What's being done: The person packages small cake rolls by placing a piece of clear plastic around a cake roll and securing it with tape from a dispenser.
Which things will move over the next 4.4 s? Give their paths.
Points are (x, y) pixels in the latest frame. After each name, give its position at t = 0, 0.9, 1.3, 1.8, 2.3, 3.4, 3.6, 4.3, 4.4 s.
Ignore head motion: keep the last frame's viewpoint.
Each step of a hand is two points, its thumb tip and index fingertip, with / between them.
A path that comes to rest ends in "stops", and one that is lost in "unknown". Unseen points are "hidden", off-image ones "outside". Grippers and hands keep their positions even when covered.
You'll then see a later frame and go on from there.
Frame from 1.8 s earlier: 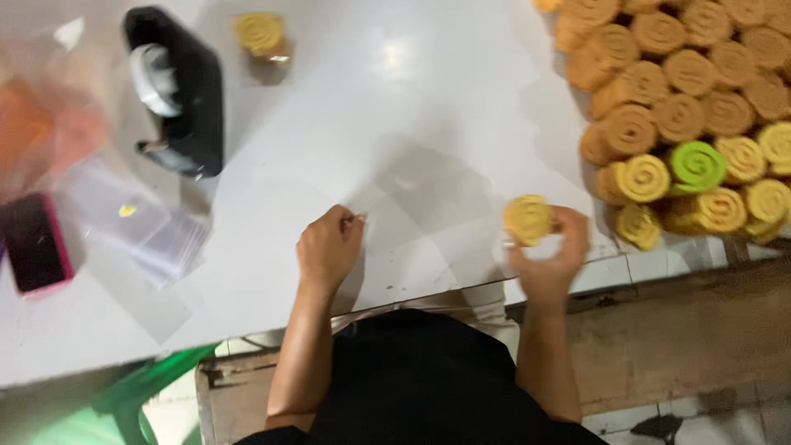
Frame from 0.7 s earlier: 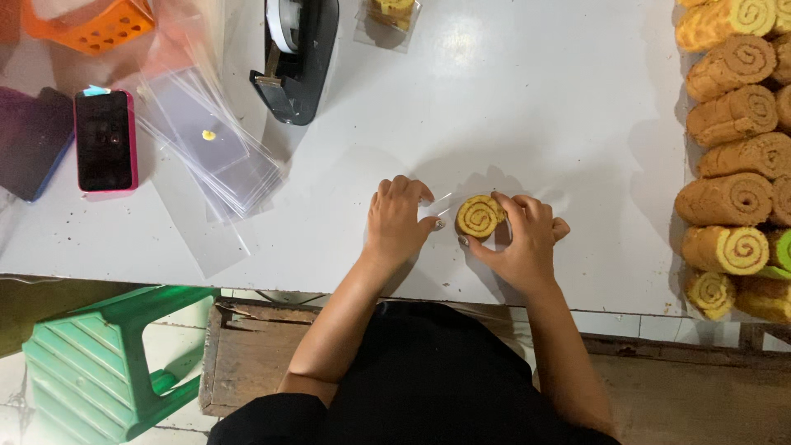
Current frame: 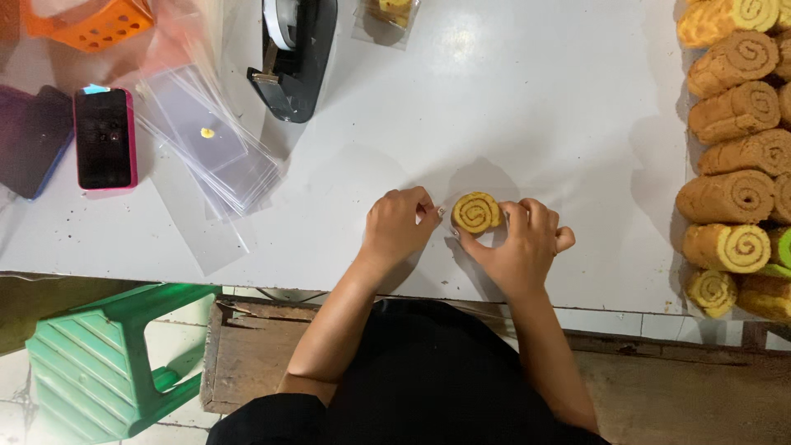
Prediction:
left hand: (435, 214)/(427, 215) (458, 207)/(459, 207) (462, 210)/(460, 207) (453, 230)/(466, 219) (455, 231)/(466, 219) (446, 239)/(456, 231) (446, 238)/(463, 221) (448, 217)/(467, 207) (447, 216)/(469, 209)
right hand: (460, 227)/(503, 211) (465, 252)/(501, 209) (464, 241)/(472, 234) (530, 228)/(539, 215) (539, 220)/(550, 224) (459, 241)/(472, 220) (461, 235)/(475, 220) (496, 231)/(495, 223) (507, 227)/(508, 221)

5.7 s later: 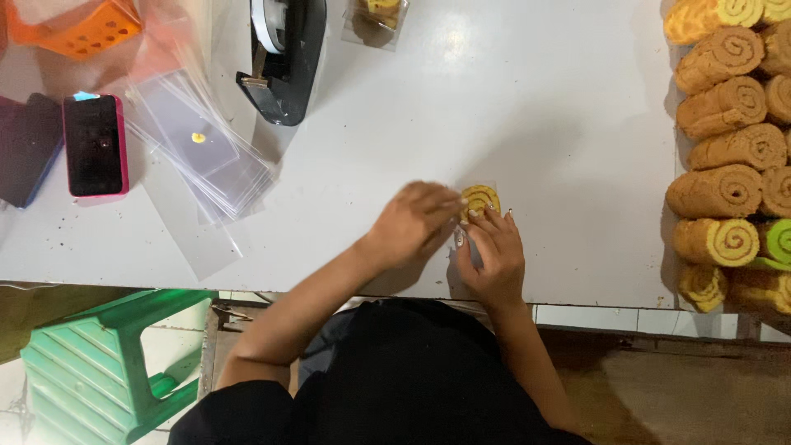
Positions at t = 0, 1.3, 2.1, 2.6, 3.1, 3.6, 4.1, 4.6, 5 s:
yellow cake roll slice: (480, 204) (478, 207) (465, 217) stops
clear plastic sheet: (480, 203) (478, 204) (465, 216) stops
left hand: (442, 221)/(462, 209) (463, 219)/(452, 194) (457, 218)/(450, 197) (454, 213)/(450, 192) (451, 210)/(444, 189) (442, 204)/(436, 185) (435, 203)/(435, 202) (432, 204)/(430, 190) (429, 219)/(434, 204)
right hand: (463, 238)/(464, 226) (475, 218)/(504, 188) (439, 252)/(466, 176) (441, 246)/(451, 173) (437, 246)/(443, 173) (465, 219)/(465, 204) (462, 217)/(464, 208) (461, 224)/(460, 213) (464, 218)/(465, 206)

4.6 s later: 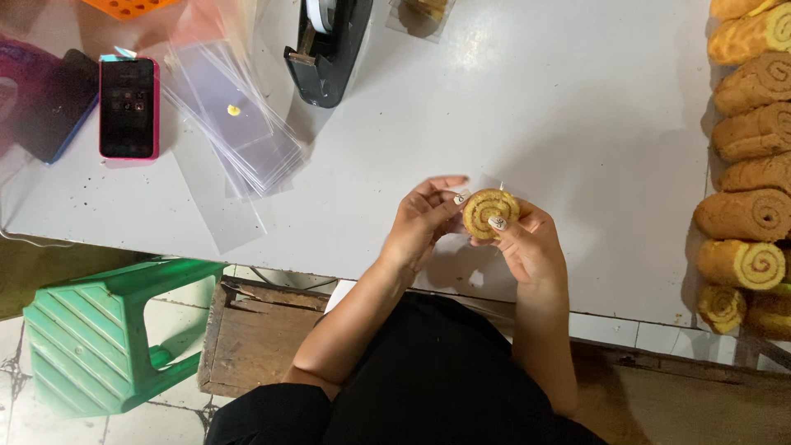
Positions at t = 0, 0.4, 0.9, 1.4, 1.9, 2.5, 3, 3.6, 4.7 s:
yellow cake roll slice: (491, 214) (495, 210) (489, 212) (444, 206) (342, 224) (301, 218) (314, 209) (334, 210) (331, 216)
clear plastic sheet: (489, 211) (495, 207) (489, 210) (450, 205) (345, 227) (305, 220) (317, 210) (338, 211) (335, 218)
black tape dispenser: (328, 41) (328, 41) (328, 41) (328, 41) (328, 41) (332, 11) (339, 17) (337, 23) (328, 32)
left hand: (465, 198)/(462, 184) (464, 212)/(471, 197) (468, 223)/(465, 205) (425, 212)/(427, 210) (332, 238)/(336, 236) (298, 234)/(296, 233) (306, 232)/(305, 224) (321, 224)/(328, 230) (322, 230)/(326, 234)
right hand: (492, 221)/(491, 210) (495, 215)/(496, 204) (473, 225)/(485, 208) (493, 230)/(507, 189) (437, 184)/(435, 171) (319, 79)/(335, 58) (378, 83)/(376, 61) (371, 42)/(376, 52) (382, 89)/(388, 88)

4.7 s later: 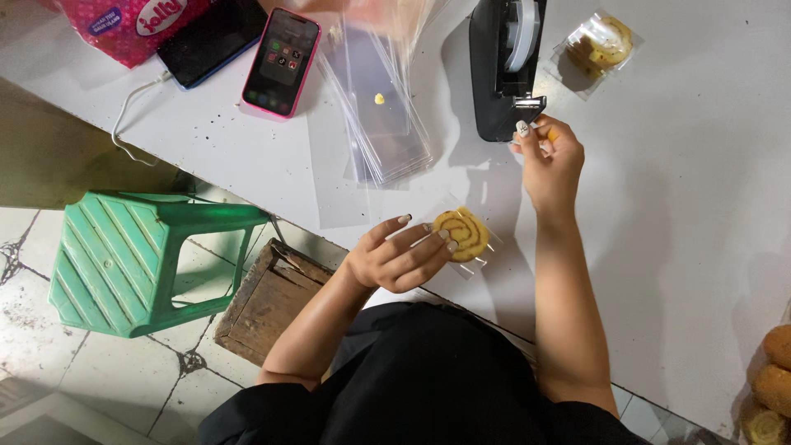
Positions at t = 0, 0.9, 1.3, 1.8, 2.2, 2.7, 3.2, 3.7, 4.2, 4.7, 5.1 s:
yellow cake roll slice: (460, 235) (487, 287) (496, 291) (502, 292) (510, 290) (534, 327) (537, 339) (539, 376) (528, 279) (528, 251) (641, 137)
clear plastic sheet: (463, 239) (487, 290) (496, 296) (501, 297) (509, 295) (537, 342) (537, 345) (541, 382) (529, 271) (531, 246) (640, 137)
piece of clear tape: (525, 119) (583, 200) (509, 285) (500, 292) hidden hidden hidden hidden hidden hidden hidden
left hand: (445, 245)/(450, 251) (458, 303)/(446, 360) (482, 299)/(454, 385) (479, 310)/(462, 390) (488, 301)/(491, 374) (511, 362)/(535, 365) (513, 376)/(525, 372) (521, 387)/(532, 391) (498, 278)/(494, 253) (504, 250)/(500, 241) (503, 206)/(510, 198)
right hand: (523, 127)/(526, 127) (583, 200)/(588, 202) (515, 315)/(525, 326) (499, 311)/(519, 311) (520, 301)/(535, 307) (541, 333)/(579, 349) (557, 322)/(598, 343) (548, 367)/(577, 334) (531, 309)/(529, 263) (531, 262)/(531, 248) (646, 145)/(644, 147)

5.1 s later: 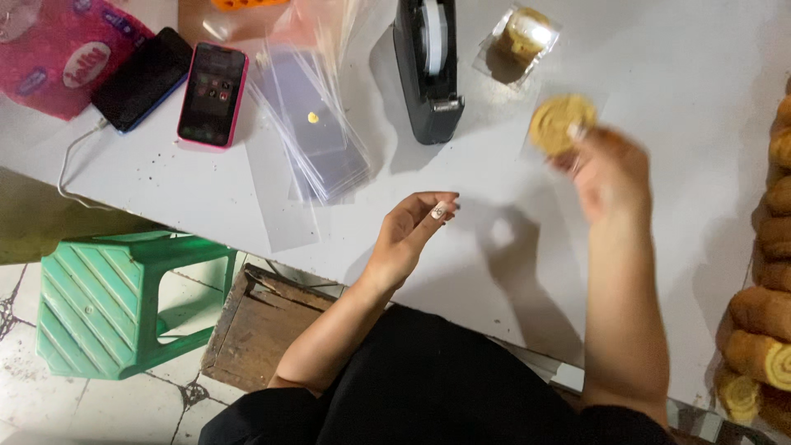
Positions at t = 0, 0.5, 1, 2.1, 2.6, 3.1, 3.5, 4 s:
yellow cake roll slice: (562, 125) (534, 22) (529, 31) stops
clear plastic sheet: (562, 125) (532, 23) (528, 33) stops
clear plastic sheet: (283, 199) (283, 199) (283, 199) (282, 198) (229, 214) (314, 229) (400, 208) (491, 264)
left hand: (442, 209)/(452, 199) (416, 191)/(424, 188) (410, 191)/(416, 185) (285, 220)/(229, 211) (238, 248)/(205, 224) (274, 246)/(277, 242) (228, 200)/(217, 198) (464, 272)/(478, 269)
right hand: (574, 131)/(575, 132) (548, 21)/(550, 25) (538, 46)/(536, 20) (348, 151)/(351, 142) (346, 167)/(348, 160) (351, 213)/(349, 207) (459, 197)/(454, 189) (527, 261)/(507, 254)

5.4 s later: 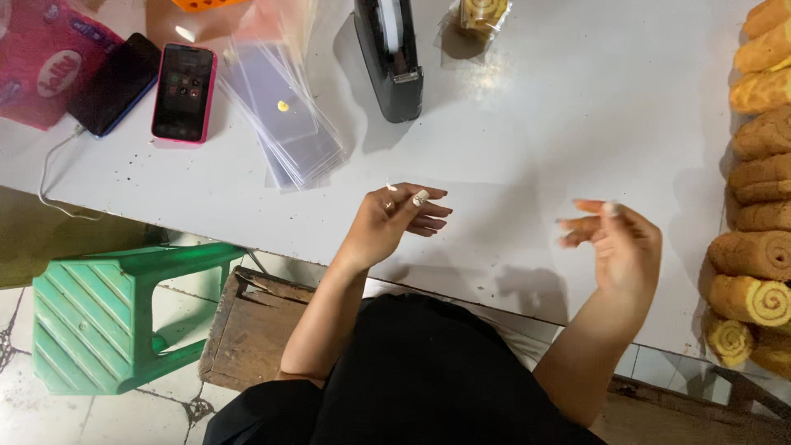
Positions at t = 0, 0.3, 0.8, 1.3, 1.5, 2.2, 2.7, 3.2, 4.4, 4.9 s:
clear plastic sheet: (501, 216) (487, 230) (501, 229) (517, 215) (520, 216) (512, 215) (516, 214) (515, 209) (506, 219) (516, 212)
yellow cake roll slice: (730, 340) (730, 340) (730, 340) (730, 340) (730, 340) (730, 340) (731, 340) (727, 341) (660, 290) (494, 205)
left hand: (423, 194)/(442, 196) (452, 216)/(473, 225) (445, 211)/(469, 217) (448, 213)/(467, 203) (466, 213)/(467, 187) (457, 205)/(461, 179) (459, 208)/(463, 181) (455, 205)/(458, 180) (445, 206)/(446, 180) (447, 211)/(450, 182)
right hand: (605, 207)/(582, 208) (513, 242)/(522, 209) (570, 255)/(593, 190) (579, 236)/(586, 223) (581, 231)/(597, 207) (695, 339)/(747, 375) (692, 328)/(739, 366) (693, 329)/(733, 360) (643, 303)/(682, 286) (478, 229)/(506, 189)

